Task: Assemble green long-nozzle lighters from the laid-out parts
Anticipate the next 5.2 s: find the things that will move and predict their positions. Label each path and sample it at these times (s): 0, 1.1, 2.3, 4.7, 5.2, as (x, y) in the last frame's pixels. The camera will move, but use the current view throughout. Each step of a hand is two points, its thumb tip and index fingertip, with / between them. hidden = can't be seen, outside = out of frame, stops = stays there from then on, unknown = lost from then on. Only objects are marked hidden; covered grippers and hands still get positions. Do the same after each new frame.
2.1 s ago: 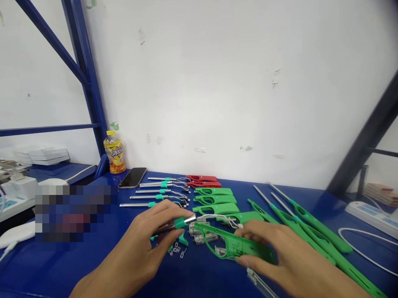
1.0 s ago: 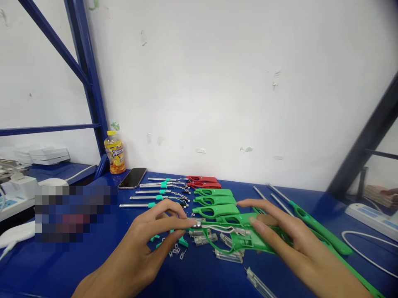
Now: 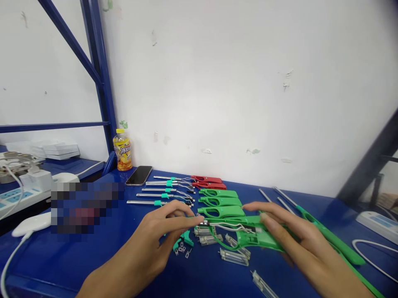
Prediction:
green lighter housing half: (249, 234) (255, 243) (258, 247) hidden (188, 296)
metal nozzle tube with teal collar and wires: (183, 223) (188, 229) (190, 235) (137, 273) (140, 288)
left hand: (183, 222)/(211, 221) (174, 234)/(215, 233) (182, 240)/(217, 239) outside/(178, 275) (154, 292)/(166, 286)
right hand: (260, 218)/(245, 204) (267, 218)/(253, 204) (269, 218)/(254, 207) unknown

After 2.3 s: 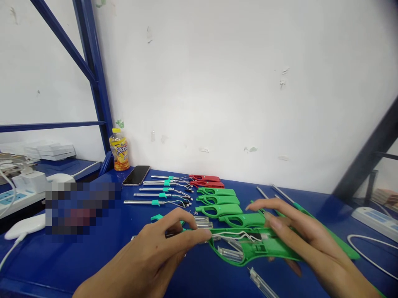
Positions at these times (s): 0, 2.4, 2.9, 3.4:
green lighter housing half: (254, 245) hidden (184, 296) (195, 290)
metal nozzle tube with teal collar and wires: (185, 234) (133, 274) (136, 289) (136, 281)
left hand: (178, 239)/(213, 238) outside/(174, 275) (150, 293)/(162, 286) (142, 281)/(165, 280)

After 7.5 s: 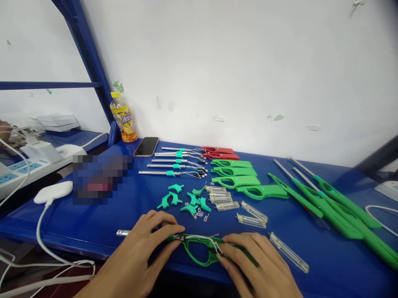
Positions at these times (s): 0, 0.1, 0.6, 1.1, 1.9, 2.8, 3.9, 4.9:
teal plastic trigger: (188, 209) (188, 209) (188, 209) (188, 209) (188, 209) (189, 209) (209, 247) (210, 246)
left hand: (175, 236)/(188, 228) (176, 236)/(190, 231) (176, 236)/(195, 238) (174, 236)/(192, 245) (174, 235)/(191, 238) (180, 205)/(187, 205) (194, 236)/(205, 246) (182, 237)/(210, 238)

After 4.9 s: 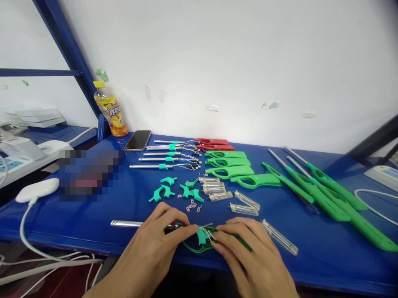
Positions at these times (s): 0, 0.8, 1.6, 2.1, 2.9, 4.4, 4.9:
left hand: (174, 229)/(202, 229) (190, 234)/(202, 235) (193, 237)/(201, 241) (192, 236)/(202, 235) (187, 241)/(201, 240) (189, 237)/(202, 239) (176, 228)/(189, 223)
right hand: (221, 242)/(212, 237) (219, 243)/(212, 239) (219, 242)/(213, 241) (219, 244)/(212, 240) (219, 242)/(214, 242) stops

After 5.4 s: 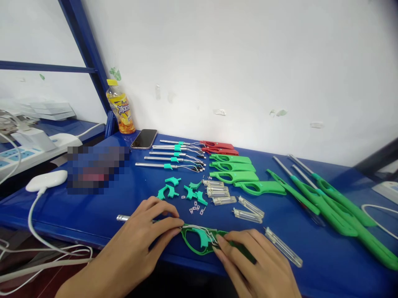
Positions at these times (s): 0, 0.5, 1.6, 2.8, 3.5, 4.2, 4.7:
clear plastic fuel tank: (248, 216) (248, 216) (247, 217) (235, 201) (229, 189) (223, 193) (219, 191)
small metal clip: hidden hidden hidden (210, 193) (214, 179) (211, 181) (209, 183)
left hand: (174, 225)/(186, 226) (178, 221)/(192, 210) (187, 207)/(190, 213) (204, 194)/(208, 201) (206, 180)/(214, 184) (200, 178)/(204, 185) (188, 184)/(196, 200)
right hand: (224, 247)/(217, 244) (237, 240)/(234, 236) (241, 215)/(239, 214) (225, 202)/(224, 199) (222, 191)/(211, 183) (218, 199)/(204, 186) (220, 197)/(203, 193)

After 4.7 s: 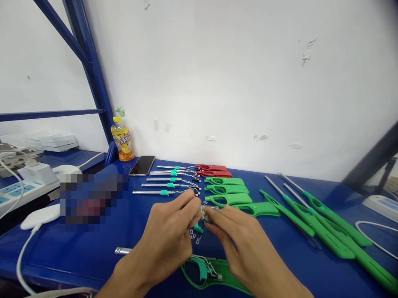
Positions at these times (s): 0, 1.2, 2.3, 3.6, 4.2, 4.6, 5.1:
metal nozzle tube with teal collar and wires: (161, 257) (161, 257) (161, 257) (161, 257) (166, 257) (170, 248) (170, 248)
clear plastic fuel tank: (213, 217) (252, 207) (253, 207) (246, 234) (238, 270) (234, 268) (245, 250)
small metal clip: (203, 209) (243, 201) (246, 200) (233, 227) (228, 271) (224, 270) (233, 250)
left hand: (184, 212)/(190, 228) (183, 217)/(192, 214) (177, 212)/(187, 211) (212, 258)/(212, 263) (209, 247)/(211, 258) (200, 223)/(201, 230) (199, 233)/(204, 236)
right hand: (213, 224)/(198, 220) (245, 208)/(244, 206) (250, 207)/(247, 203) (240, 235)/(239, 244) (232, 286)/(234, 289) (235, 287)/(239, 293) (232, 266)/(237, 268)

